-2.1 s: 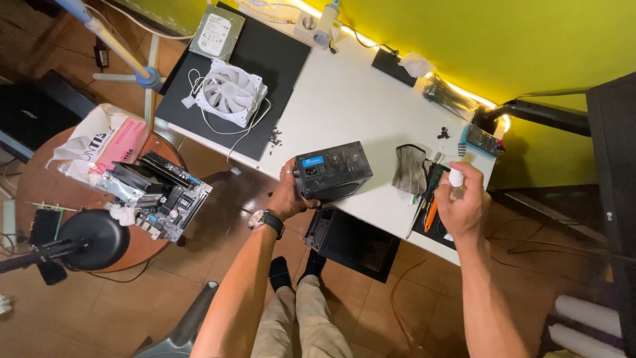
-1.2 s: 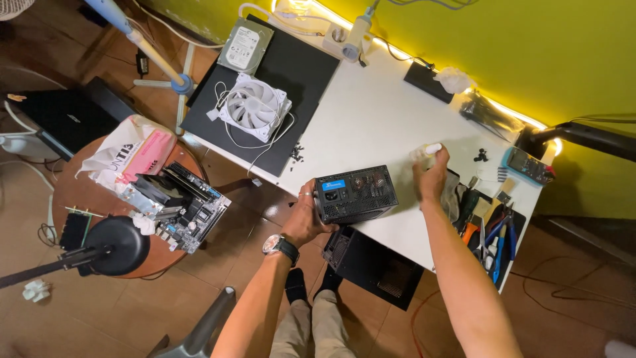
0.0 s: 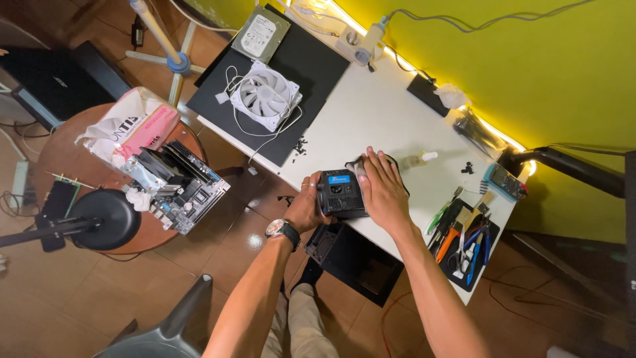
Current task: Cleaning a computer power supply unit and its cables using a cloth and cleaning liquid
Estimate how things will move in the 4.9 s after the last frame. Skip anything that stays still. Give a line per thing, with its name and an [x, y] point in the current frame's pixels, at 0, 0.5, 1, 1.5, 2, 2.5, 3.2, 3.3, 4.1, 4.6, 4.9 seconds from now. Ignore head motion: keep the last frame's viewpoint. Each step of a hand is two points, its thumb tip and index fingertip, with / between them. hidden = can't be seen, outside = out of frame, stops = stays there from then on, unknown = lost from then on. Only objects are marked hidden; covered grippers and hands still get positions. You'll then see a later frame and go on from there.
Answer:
black power supply unit: [348, 193] [344, 196] [360, 191] [369, 191] [353, 196] [371, 194] [352, 197] [343, 197] [331, 191] [344, 196] [368, 192]
grey cloth with black trim: [376, 174] [371, 183] [332, 205] [327, 189] [371, 215] [340, 192] [373, 197] [379, 199] [365, 190] [390, 201] [356, 203]
right hand: [363, 177]/[363, 156] [354, 180]/[354, 161] [325, 222]/[317, 201] [317, 180]/[316, 162] [374, 221]/[370, 199] [316, 183]/[315, 165] [373, 189]/[374, 169] [353, 189]/[353, 170] [337, 172]/[340, 155] [364, 184]/[371, 165] [318, 197]/[318, 177]

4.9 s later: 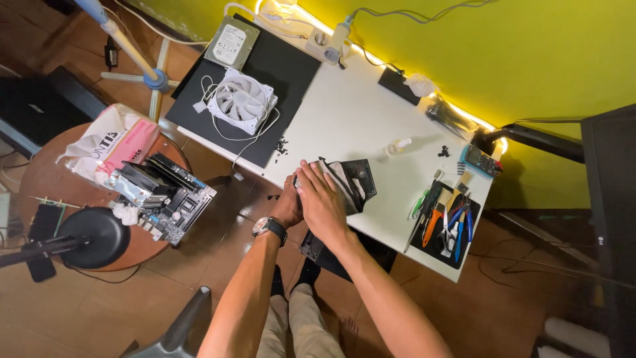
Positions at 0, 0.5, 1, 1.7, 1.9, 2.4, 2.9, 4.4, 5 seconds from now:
black power supply unit: [350, 182] [352, 184] [328, 191] [317, 188] [328, 190] [337, 189] [346, 187] [346, 191] [362, 198]
grey cloth with black trim: [332, 186] [336, 189] [369, 182] [338, 180] [360, 176] [335, 189] [331, 186] [419, 203] [419, 203]
left hand: [309, 210]/[311, 174] [318, 211]/[310, 169] [322, 217]/[311, 174] [324, 223]/[311, 179] [321, 217]/[309, 173] [319, 220]/[311, 175] [302, 213]/[314, 185] [356, 204]/[314, 184] [350, 190]/[342, 196]
right hand: [299, 188]/[298, 170] [310, 198]/[311, 175] [339, 166]/[341, 151] [327, 157]/[326, 148] [354, 151]/[361, 143] [325, 183]/[320, 165] [293, 182]/[294, 162] [375, 214]/[382, 211] [388, 215]/[385, 215]

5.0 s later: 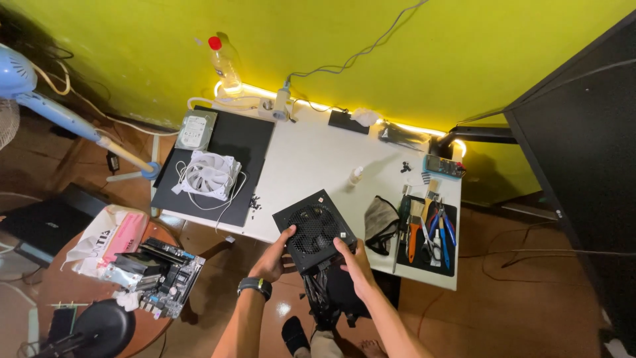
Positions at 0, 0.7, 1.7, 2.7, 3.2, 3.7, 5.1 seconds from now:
black power supply unit: [313, 230] [327, 236] [326, 206] [325, 205] [320, 193] [309, 191] [305, 187]
left hand: [294, 226]/[298, 233] [329, 277]/[293, 252] [302, 215]/[314, 186] [290, 202]/[285, 189] [290, 216]/[293, 227] [314, 229]/[305, 222] [302, 214]/[289, 197]
right hand: [336, 239]/[343, 239] [339, 223]/[355, 246] [331, 203]/[354, 195] [331, 205]/[355, 192] [328, 183]/[350, 170] [316, 193]/[333, 186] [351, 179]/[351, 172]

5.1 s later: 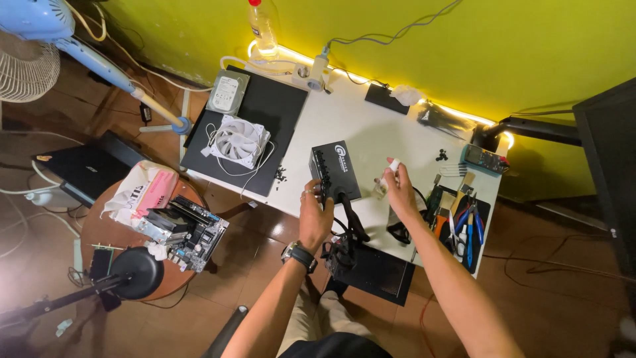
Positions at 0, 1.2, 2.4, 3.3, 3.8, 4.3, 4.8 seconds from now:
black power supply unit: [335, 172] [335, 170] [305, 173] [310, 173] [305, 174] stops
black modular power cable: hidden hidden [348, 226] [348, 226] [357, 210] [365, 214] [354, 209]
left hand: [329, 200]/[318, 181] [322, 199]/[323, 146] [308, 198]/[283, 150] [306, 195]/[281, 150] stops
right hand: [385, 169]/[385, 160] [327, 201]/[358, 180] [323, 191]/[321, 183] [324, 190]/[326, 187] [306, 200]/[318, 184] [313, 194]/[316, 185] [316, 195]/[312, 187]

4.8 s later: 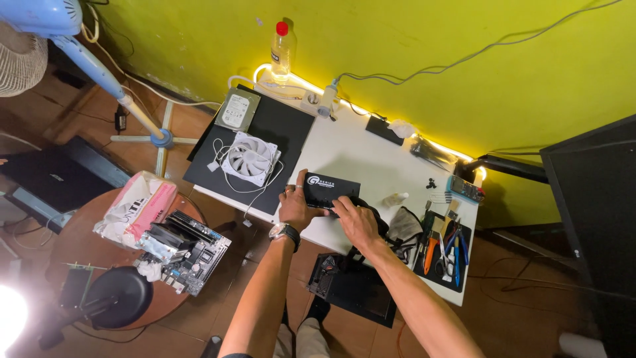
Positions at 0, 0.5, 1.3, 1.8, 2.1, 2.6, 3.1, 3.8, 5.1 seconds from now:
black modular power cable: [376, 227] [375, 230] [374, 230] [371, 239] [387, 238] [408, 253] [410, 261] [347, 183] [289, 93]
left hand: [328, 214]/[304, 169] [327, 215]/[303, 170] [328, 214]/[303, 167] [331, 216]/[307, 171] [332, 217]/[309, 172] [355, 209]/[338, 182] [426, 288]/[425, 276] [363, 165]/[353, 188] [290, 94]/[277, 95]
right hand: [338, 213]/[336, 206] [343, 214]/[337, 206] [340, 212]/[339, 211] [340, 208]/[339, 207] [352, 196]/[350, 189] [424, 195]/[415, 202] [469, 198]/[458, 207] [360, 175]/[350, 171] [297, 96]/[297, 100]

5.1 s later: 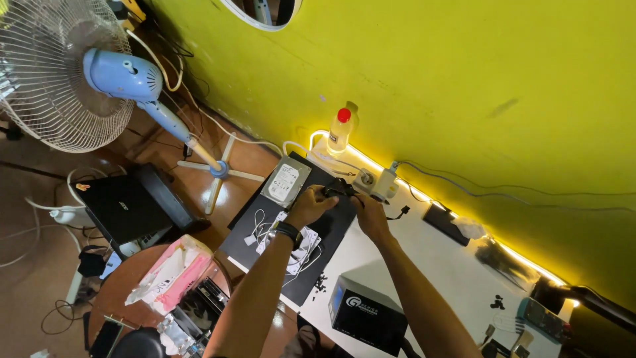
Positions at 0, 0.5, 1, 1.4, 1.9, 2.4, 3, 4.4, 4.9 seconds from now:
black power supply unit: [368, 315] [368, 315] [368, 315] [371, 318] [371, 312] [381, 302] [396, 318] [390, 314] [387, 309]
small clear spray bottle: [446, 330] [446, 330] [446, 330] [446, 330] [449, 337] outside outside outside outside
black modular power cable: [341, 190] [326, 194] [333, 203] stops
left hand: [341, 200]/[327, 192] [313, 206]/[304, 187] [356, 265]/[352, 248] outside/[367, 298] outside/[340, 320] outside/[363, 332] [370, 353]/[355, 324] [380, 348]/[360, 333] [373, 342]/[359, 327]
right hand: [349, 197]/[349, 197] [341, 197]/[341, 186] [366, 237]/[368, 230] [502, 357]/[513, 345] [449, 343]/[456, 332] outside outside outside outside

